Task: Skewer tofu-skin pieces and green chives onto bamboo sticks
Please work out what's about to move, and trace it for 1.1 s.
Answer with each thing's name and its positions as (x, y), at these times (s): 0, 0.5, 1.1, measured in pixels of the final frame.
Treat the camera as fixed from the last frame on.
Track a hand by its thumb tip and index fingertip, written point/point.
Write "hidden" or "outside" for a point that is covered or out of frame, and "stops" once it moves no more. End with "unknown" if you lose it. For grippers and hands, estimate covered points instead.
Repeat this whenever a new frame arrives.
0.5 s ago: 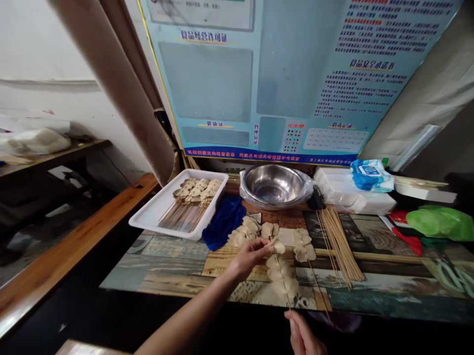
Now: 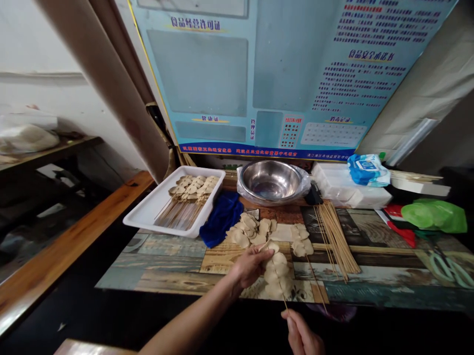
bamboo skewer with tofu-skin pieces: (277, 273) (284, 274) (304, 245)
left hand: (275, 251)/(276, 253) (280, 249)/(280, 252) (269, 247)/(267, 247)

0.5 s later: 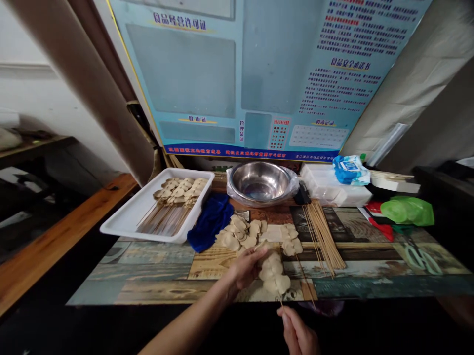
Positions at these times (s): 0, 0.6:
bamboo skewer with tofu-skin pieces: (274, 274) (293, 244)
left hand: (269, 250)/(270, 253) (258, 248)/(257, 248)
right hand: (289, 316)/(279, 309) (320, 256)/(318, 258)

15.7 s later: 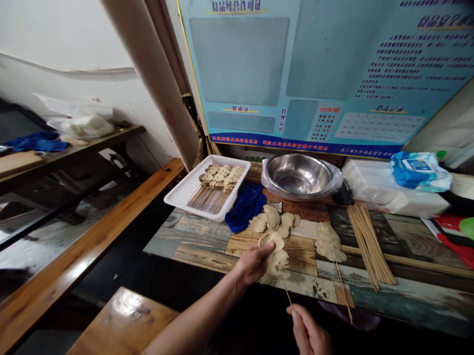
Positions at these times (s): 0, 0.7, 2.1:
bamboo skewer with tofu-skin pieces: (277, 258) (283, 261) (332, 245)
left hand: (276, 245)/(278, 244) (281, 244)/(281, 246) (292, 255)/(291, 254)
right hand: (296, 316)/(288, 310) (302, 315)/(293, 309) (360, 274)/(352, 273)

